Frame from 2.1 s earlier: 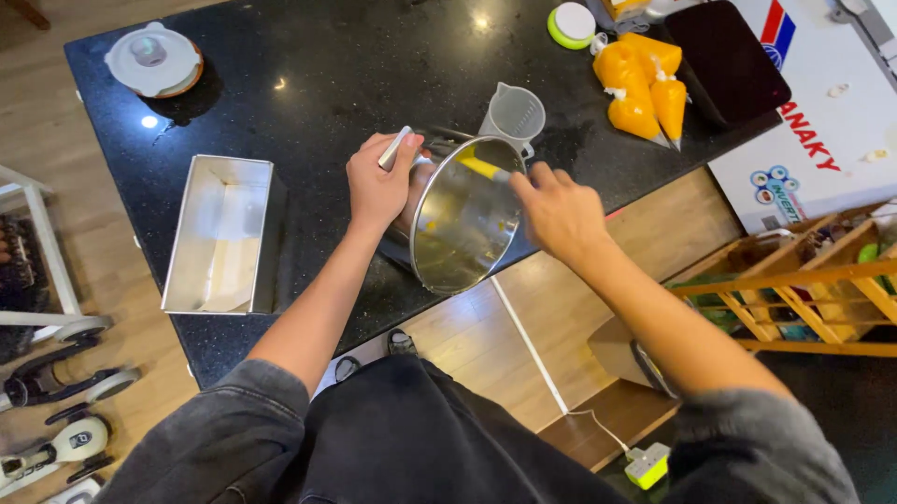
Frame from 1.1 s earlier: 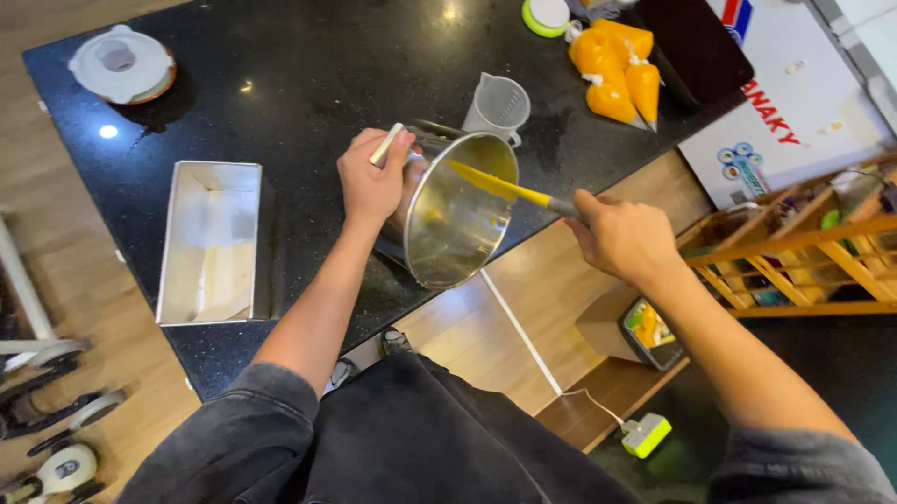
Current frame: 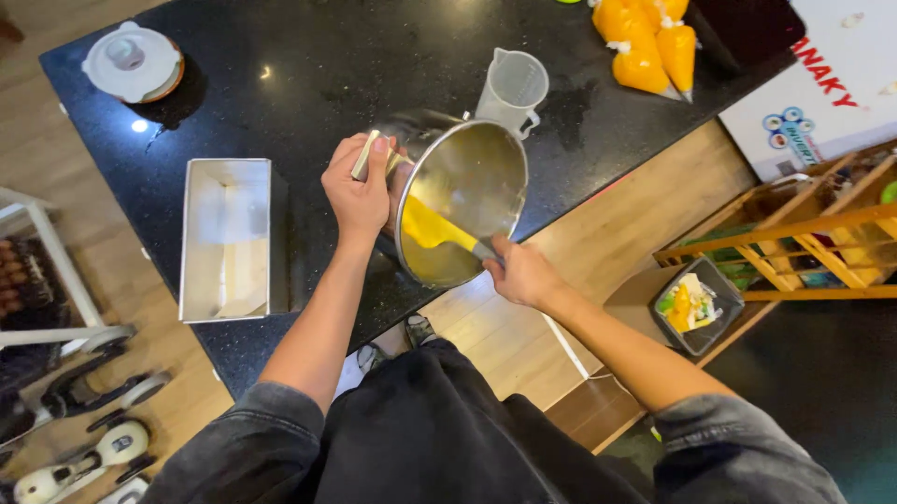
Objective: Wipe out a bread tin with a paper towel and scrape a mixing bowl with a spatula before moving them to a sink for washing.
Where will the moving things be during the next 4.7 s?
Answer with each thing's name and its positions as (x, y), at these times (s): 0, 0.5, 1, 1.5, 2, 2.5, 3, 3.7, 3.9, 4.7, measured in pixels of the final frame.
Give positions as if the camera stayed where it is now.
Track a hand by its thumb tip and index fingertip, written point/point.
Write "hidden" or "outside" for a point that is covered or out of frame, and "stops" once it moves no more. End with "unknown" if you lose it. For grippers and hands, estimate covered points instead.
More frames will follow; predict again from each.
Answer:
steel mixing bowl: (454, 200) (430, 183) (416, 177) (431, 182) (406, 157) (386, 144) (459, 190) (420, 169) (400, 152) (445, 161)
yellow spatula with grey handle: (460, 238) (419, 231) (432, 209) (382, 206) (420, 179) (473, 185) (475, 197) (454, 190) (481, 169) (523, 252)
left hand: (382, 142)/(392, 146) (327, 145)/(341, 147) (305, 156)/(319, 153) (320, 168)/(339, 163) (296, 162)/(318, 156) (283, 179)/(305, 174) (368, 155)/(384, 161) (313, 159)/(331, 160) (291, 152)/(310, 152) (355, 142)/(366, 141)
right hand: (490, 266)/(495, 255) (459, 246)/(469, 261) (464, 233)/(465, 251) (395, 226)/(402, 235) (443, 215)/(454, 249) (512, 217)/(527, 229) (511, 218)/(521, 204) (510, 229)/(518, 241) (533, 226)/(543, 233) (574, 291)/(585, 286)

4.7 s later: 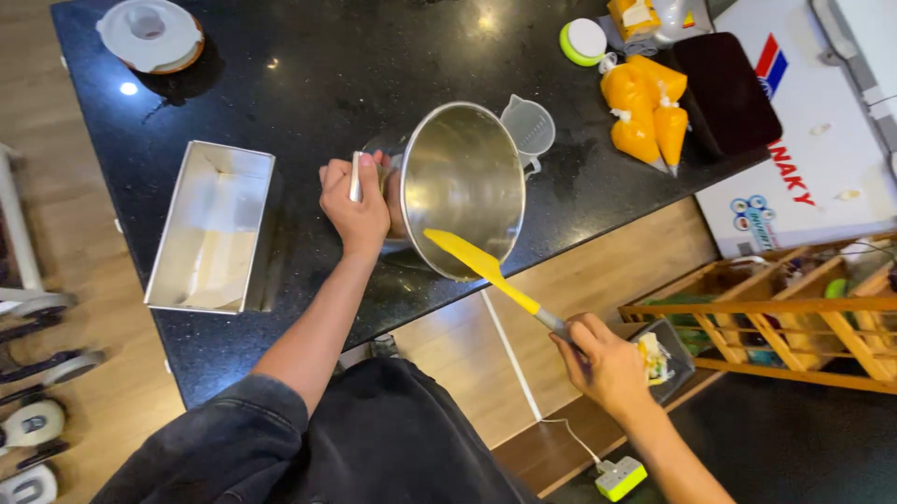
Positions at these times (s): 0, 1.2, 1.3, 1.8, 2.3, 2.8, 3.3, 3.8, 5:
steel mixing bowl: (453, 192) (449, 204) (445, 203) (435, 220) (435, 226) (443, 229) (421, 201) (404, 189) (407, 181)
yellow spatula with grey handle: (513, 293) (521, 264) (495, 276) (458, 229) (440, 235) (434, 262) (406, 228) (400, 225) (728, 364)
left hand: (370, 158)/(380, 159) (351, 172)/(363, 171) (343, 171)/(357, 171) (334, 186)/(349, 186) (342, 181)/(358, 182) (356, 190)/(366, 193) (315, 180)/(334, 182) (295, 182)/(319, 185) (326, 226)/(324, 226)
right hand: (556, 338)/(568, 335) (567, 259)/(587, 261) (555, 279)/(568, 288) (491, 256)/(502, 251) (475, 252)/(479, 233) (465, 283)/(475, 280) (438, 260)/(454, 275) (440, 277)/(450, 293) (688, 404)/(682, 413)

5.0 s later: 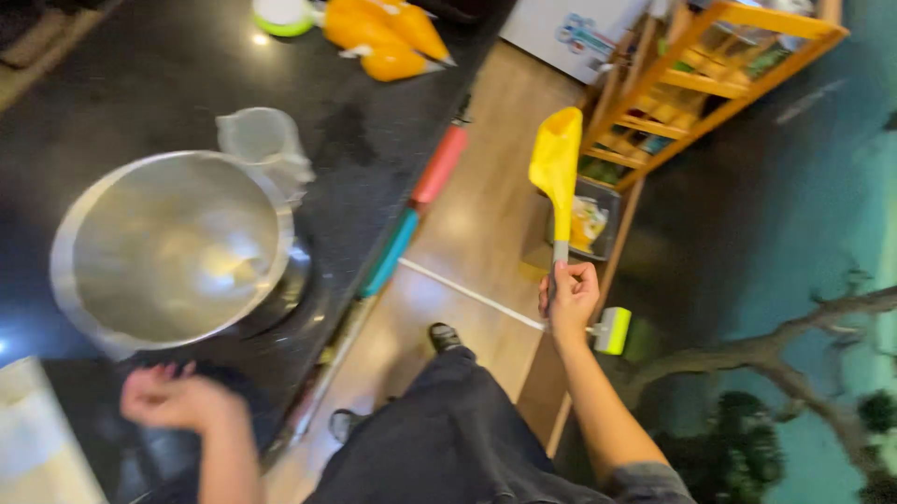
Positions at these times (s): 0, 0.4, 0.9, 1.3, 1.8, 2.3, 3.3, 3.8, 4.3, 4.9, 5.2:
steel mixing bowl: (182, 252) (182, 252) (182, 252) (182, 252) (182, 252) (213, 238) (214, 231) (211, 231) (207, 231) (210, 226) (213, 226)
yellow spatula with grey handle: (562, 207) (639, 198) (645, 192) (610, 166) (324, 150) (276, 217) (265, 123) (299, 178) (261, 120) (309, 177) (329, 128)
left hand: (140, 376)/(140, 376) (217, 382)/(216, 372) (241, 368)/(243, 360) (225, 361)/(228, 355) (107, 353)/(140, 324) (95, 315)/(124, 302) (96, 315)/(132, 308) (96, 327)/(122, 313) (92, 324)/(125, 316) stops
right hand: (556, 265)/(560, 275) (631, 230)/(643, 236) (639, 221)/(651, 225) (617, 198)/(625, 209) (399, 182)/(406, 182) (345, 201)/(349, 189) (342, 64)/(319, 58) (382, 145)/(369, 152) (352, 64)/(328, 64) (393, 147)/(377, 145) (414, 75)/(392, 66)

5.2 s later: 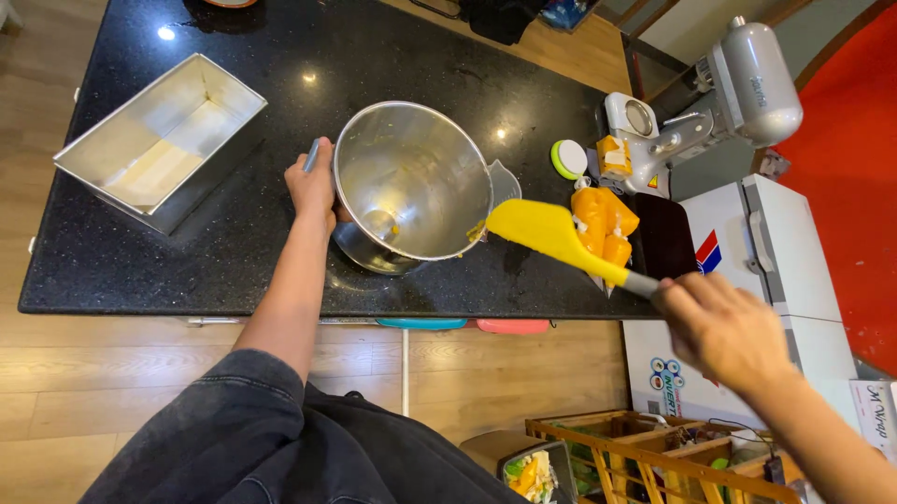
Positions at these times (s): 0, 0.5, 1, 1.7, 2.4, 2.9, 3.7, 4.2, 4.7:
steel mixing bowl: (411, 185) (426, 214) (428, 220) (429, 235) (425, 232) (424, 236) (407, 191) (455, 229) (459, 223)
yellow spatula with grey handle: (589, 262) (519, 213) (482, 293) (427, 240) (479, 236) (402, 258) (480, 241) (446, 255) (449, 243)
left hand: (323, 142)/(332, 160) (370, 144)/(378, 155) (368, 148)/(375, 157) (390, 165)/(391, 181) (381, 168)/(379, 185) (375, 171)/(375, 188) (336, 155)/(344, 171) (392, 203)/(397, 213) (394, 201)/(401, 208)
right hand: (671, 309)/(669, 291) (574, 229)/(600, 228) (541, 307)/(536, 336) (460, 258)/(475, 262) (499, 258)/(513, 264) (426, 279)/(432, 304) (509, 305)/(497, 321) (474, 282)/(461, 301) (462, 288)/(447, 310)

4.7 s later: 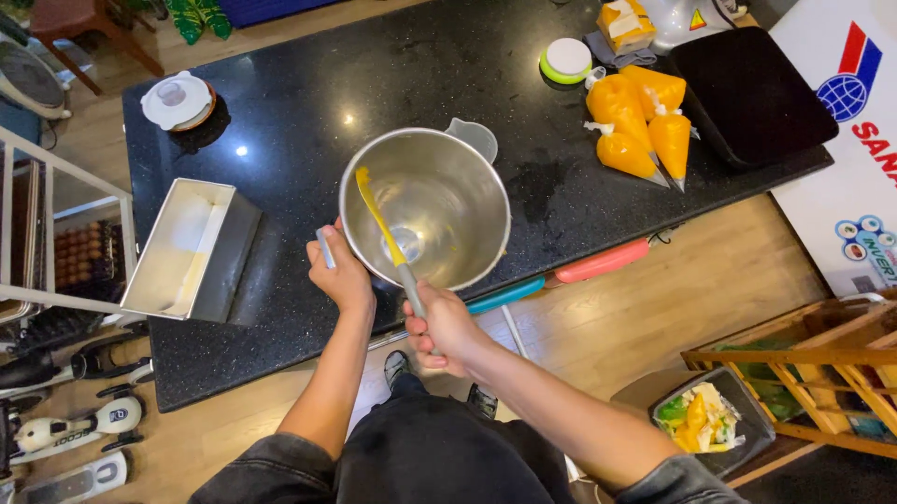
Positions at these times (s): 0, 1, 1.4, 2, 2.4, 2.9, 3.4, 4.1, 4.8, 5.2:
yellow spatula with grey handle: (391, 244) (769, 409) (731, 440) (703, 450) (755, 457) (673, 261) (396, 233) stops
rectangular metal bread tin: (189, 251) (189, 251) (189, 251) (189, 251) (189, 251) (189, 251) (189, 251) (189, 251) (248, 257) (251, 264)
clear plastic measuring jug: (474, 140) (474, 140) (474, 140) (474, 140) (474, 140) (474, 140) (474, 140) (474, 140) (474, 140) (474, 32)
left hand: (329, 228)/(349, 229) (314, 281)/(328, 280) (490, 317)/(498, 329) (541, 357)/(546, 369) (558, 339)/(562, 349) (463, 313)/(468, 315) (231, 340)/(254, 338) (209, 293)/(213, 306) (244, 319)/(243, 330) (243, 327)/(242, 335)
right hand: (421, 281)/(410, 311) (724, 440)/(715, 449) (700, 459)/(698, 473) (696, 474)/(708, 478) (753, 489)/outside (684, 327)/(669, 332) (459, 231)/(434, 262) (517, 170)/(503, 191) (494, 149)/(497, 170) (509, 52)/(510, 70)

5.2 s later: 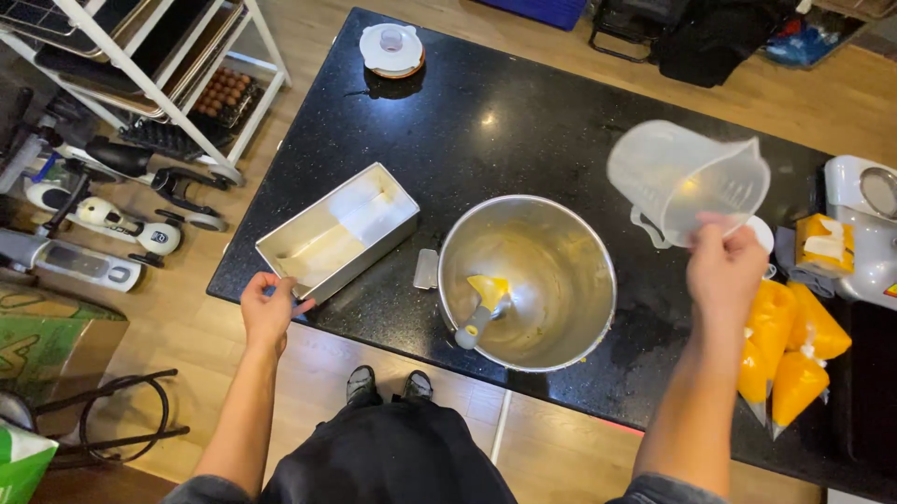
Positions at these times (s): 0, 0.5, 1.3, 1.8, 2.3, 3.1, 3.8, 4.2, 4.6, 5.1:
steel mixing bowl: (526, 283) (526, 283) (477, 259) (475, 275) (474, 287) (435, 198) (443, 198) (439, 192) (409, 182) (405, 175)
rectangular metal bread tin: (338, 235) (312, 223) (337, 176) (332, 179) (332, 179) (332, 179) (332, 179) (332, 179) (346, 183) (354, 194)
clear plastic measuring jug: (687, 182) (450, 221) stops
small round container with white lid: (391, 50) (391, 50) (391, 50) (391, 50) (389, 59) (330, 74) (323, 184) stops
left hand: (292, 278)/(287, 285) (280, 285)/(271, 294) (297, 189)/(282, 200) (384, 72)/outside (377, 84)/(396, 17) (327, 109)/(327, 37) (277, 204)/(352, 189) (301, 174)/(319, 133) (290, 164)/(280, 170) (300, 177)/(299, 186)
right hand: (709, 226)/(695, 240) (628, 262)/(636, 270) (553, 332)/(551, 326) unknown

